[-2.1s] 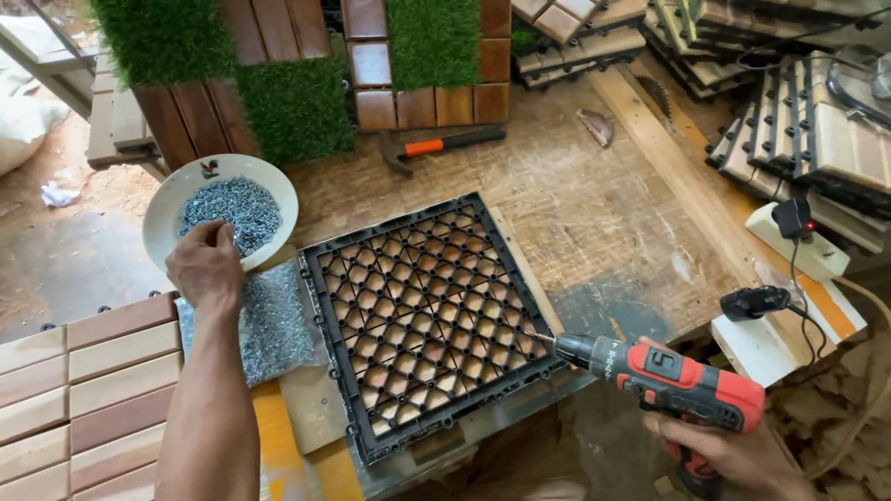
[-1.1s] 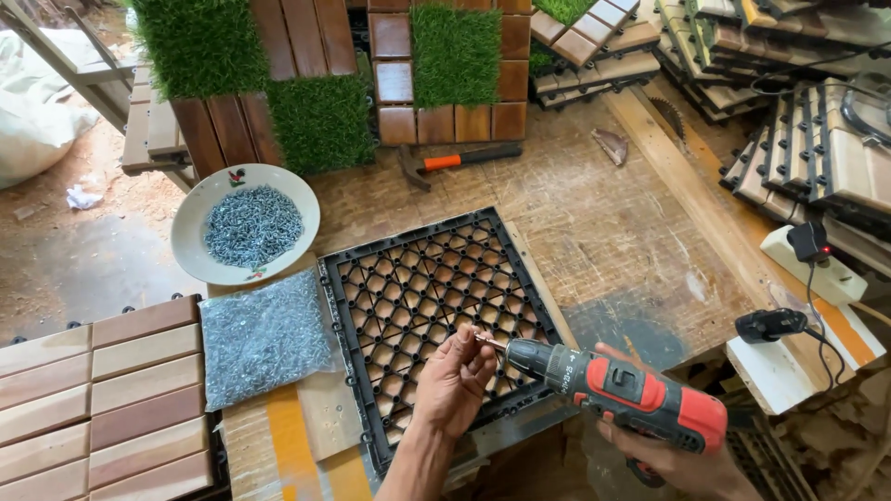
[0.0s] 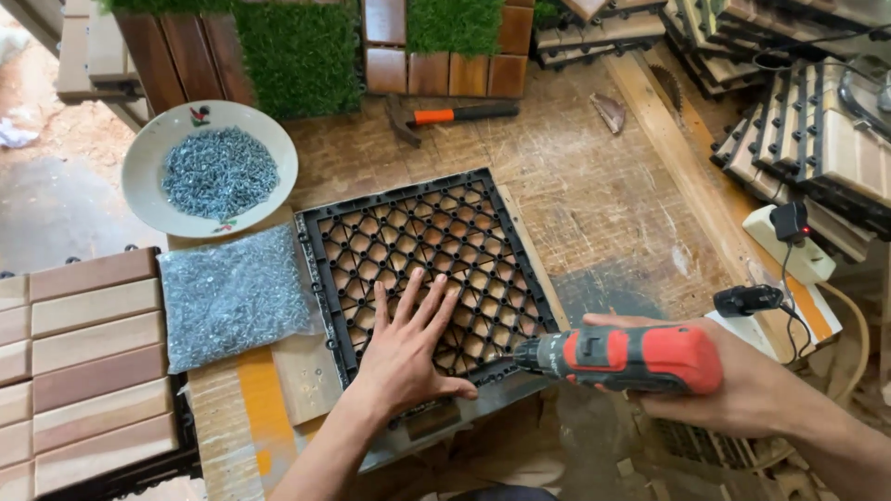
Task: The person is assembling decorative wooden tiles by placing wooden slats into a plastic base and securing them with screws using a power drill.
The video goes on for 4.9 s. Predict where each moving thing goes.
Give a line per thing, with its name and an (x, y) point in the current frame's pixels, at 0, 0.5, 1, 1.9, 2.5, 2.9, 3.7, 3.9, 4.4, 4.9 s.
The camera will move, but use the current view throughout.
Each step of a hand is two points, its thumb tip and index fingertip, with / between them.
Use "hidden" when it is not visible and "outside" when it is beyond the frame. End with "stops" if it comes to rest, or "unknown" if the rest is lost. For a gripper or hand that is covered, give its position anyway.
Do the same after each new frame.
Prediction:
red and black cordless drill: (626, 358) (573, 359) (551, 356) (550, 352) (539, 344) (542, 338) (636, 322) (626, 321) (678, 304) (641, 349)
small silver screw: hidden hidden hidden hidden hidden hidden (474, 356) (469, 351) (520, 268) (494, 327)
left hand: (481, 396)/(456, 286) (478, 400)/(454, 289) (476, 402)/(450, 290) (477, 404)/(450, 296) (477, 404)/(449, 295) (475, 404)/(449, 295) (477, 384)/(473, 351) (459, 362)/(462, 357) (169, 226)/(142, 219) (218, 199)/(211, 201)
right hand: (639, 404)/(588, 340) (602, 397)/(541, 340) (592, 380)/(514, 325) (584, 394)/(554, 346) (580, 367)/(509, 322) (564, 385)/(543, 340) (620, 373)/(607, 346) (609, 369)/(592, 345) (641, 343)/(634, 322) (615, 384)/(609, 366)

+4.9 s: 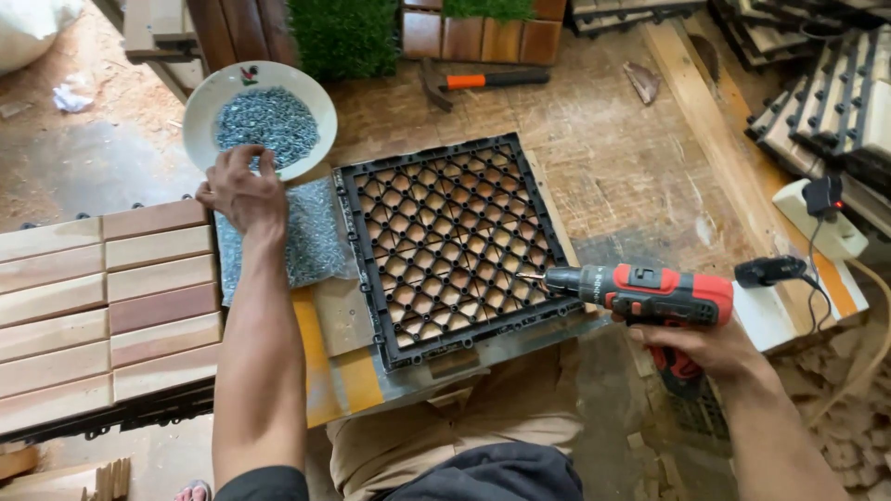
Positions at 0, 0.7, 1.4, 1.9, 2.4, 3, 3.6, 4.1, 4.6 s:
red and black cordless drill: (657, 299) (678, 337) (675, 382) (639, 315) (586, 301) (562, 319) (504, 195) (516, 216) (607, 293)
small silver screw: (518, 276) (518, 292) (522, 306) (508, 300) hidden hidden hidden hidden hidden
left hand: (268, 149)/(262, 151) (499, 286)/(507, 291) (512, 296)/(521, 304) (509, 338)/(483, 250) (508, 340)/(484, 253) (501, 344)/(479, 257) (278, 161)/(267, 145) (272, 134)/(265, 136) (459, 216)/(466, 215)
right hand: (629, 330)/(625, 314) (639, 366)/(633, 357) (664, 400)/(647, 326) (631, 356)/(602, 297) (608, 336)/(556, 273) (586, 323)/(525, 284) (482, 233)/(482, 215) (487, 245)/(489, 237) (566, 312)/(585, 249)

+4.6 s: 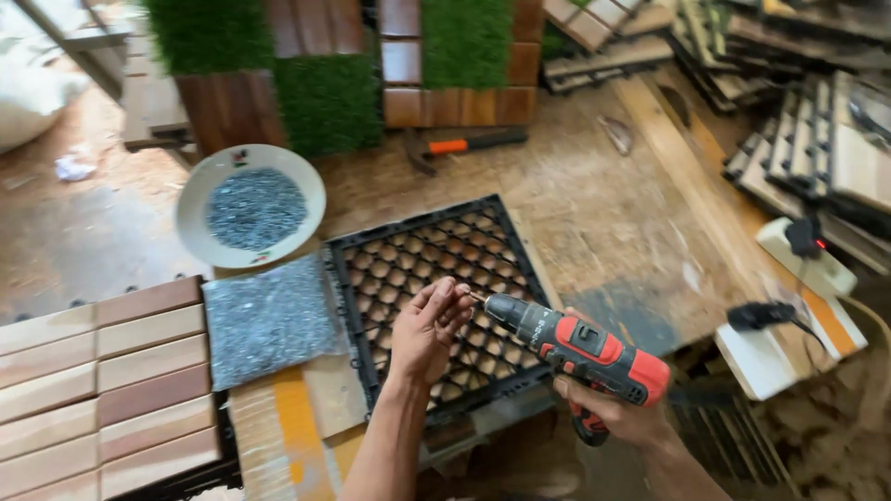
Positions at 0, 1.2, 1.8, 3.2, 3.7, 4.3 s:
red and black cordless drill: (599, 359) (652, 369) (595, 353) (478, 290) (513, 306) (648, 408)
small silver screw: (464, 289) (535, 355) hidden hidden hidden hidden
small silver screw: hidden hidden hidden hidden (341, 235) (516, 312)
left hand: (447, 286)/(454, 282) (512, 389)/(472, 292) (507, 393)/(468, 292) (276, 210)/(272, 209) (324, 232)/(330, 223) (505, 310)/(516, 308)
right hand: (559, 381)/(573, 314) (657, 413)/(621, 343) (627, 384)/(561, 333) (453, 323)/(456, 300) (478, 338)/(487, 275) (610, 421)/(623, 359)

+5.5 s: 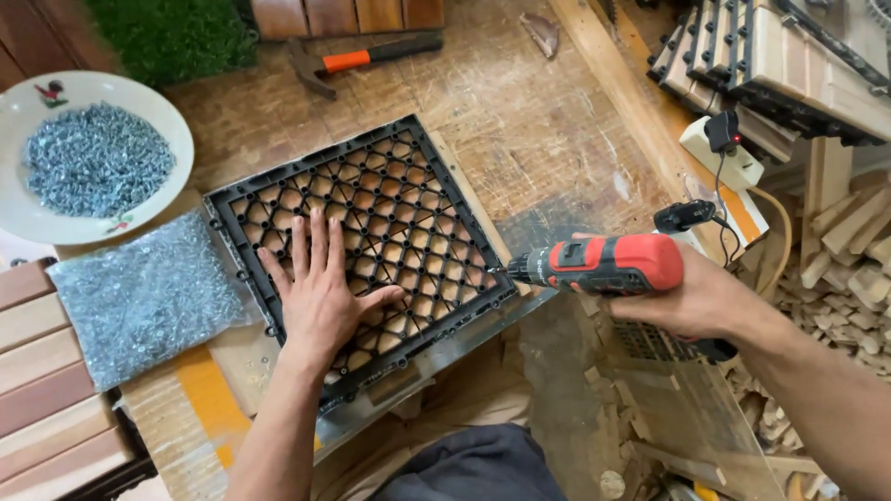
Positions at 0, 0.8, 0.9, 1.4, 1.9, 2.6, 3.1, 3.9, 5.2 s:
red and black cordless drill: (606, 264) (561, 250) (553, 261) (546, 181) (466, 193) (456, 244) (511, 272) (559, 183) (510, 176)
small silver screw: hidden hidden hidden hidden hidden (292, 208) (364, 216) (459, 205) hidden
left hand: (402, 294)/(331, 217) (403, 296)/(329, 217) (402, 297)/(331, 217) (229, 209)/(211, 199) (105, 162)/(102, 163) (262, 216)/(269, 208) (348, 217)/(361, 210) (331, 185)/(292, 151) (69, 184)/(81, 198)
right hand: (613, 306)/(588, 275) (571, 288)/(536, 230) (571, 291)/(523, 237) (543, 234)/(546, 225) (440, 235)/(435, 221) (426, 281)/(431, 267) (482, 301)/(481, 296) (567, 233)/(570, 221) (538, 221)/(516, 191)

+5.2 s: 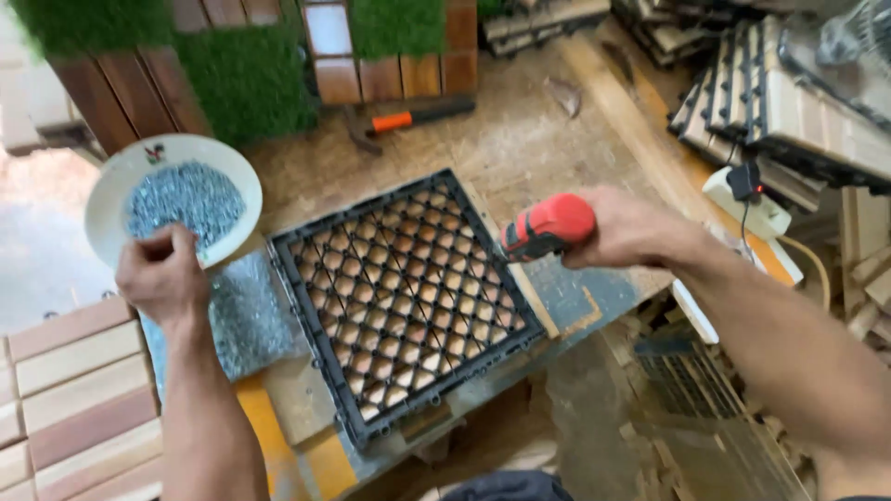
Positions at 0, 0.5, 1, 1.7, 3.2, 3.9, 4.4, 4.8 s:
red and black cordless drill: (547, 227) (535, 276) (485, 284) (583, 233) (511, 206) (515, 275) (529, 282) (560, 187)
small silver screw: hidden (379, 246) (347, 253) (458, 222) hidden hidden hidden hidden
small silver screw: hidden hidden hidden hidden hidden (379, 231) (400, 253) (461, 209)
left hand: (170, 229)/(177, 241) (362, 250)/(370, 243) (334, 255)/(348, 251) (332, 296)/(343, 251) (346, 255)/(339, 244) (363, 226)/(378, 233) (391, 250)/(403, 251) (197, 217)/(164, 207)
right hand: (574, 267)/(552, 240) (498, 310)/(505, 317) (460, 320)/(469, 317) (563, 266)/(578, 269) (541, 244)/(525, 220) (486, 304)/(492, 301) (516, 313)/(507, 242) (558, 231)/(562, 225)

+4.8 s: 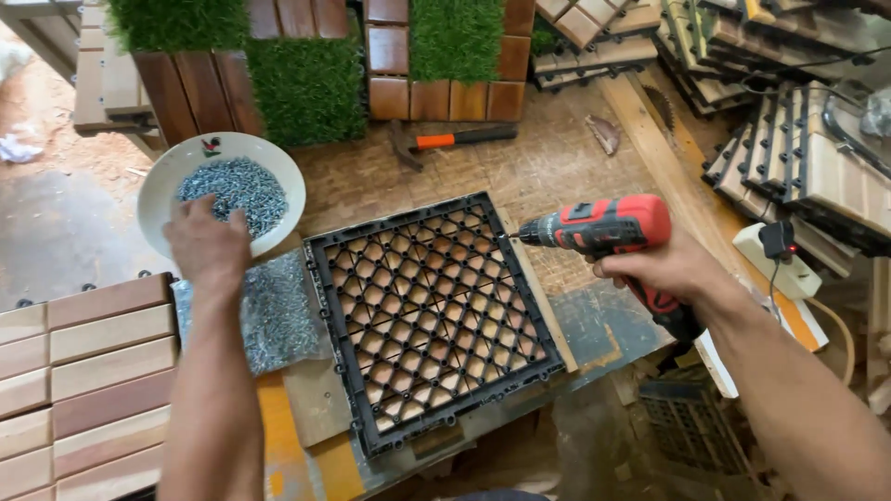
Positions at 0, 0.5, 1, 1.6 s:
red and black cordless drill: (606, 228) (574, 205) (550, 203) (535, 205)
left hand: (242, 213)/(213, 199) (229, 216)/(226, 217) (230, 221)/(225, 216) (196, 217)/(195, 203)
right hand: (599, 270)/(603, 266) (581, 250)/(576, 243) (571, 247)/(566, 232) (568, 241)/(547, 212)

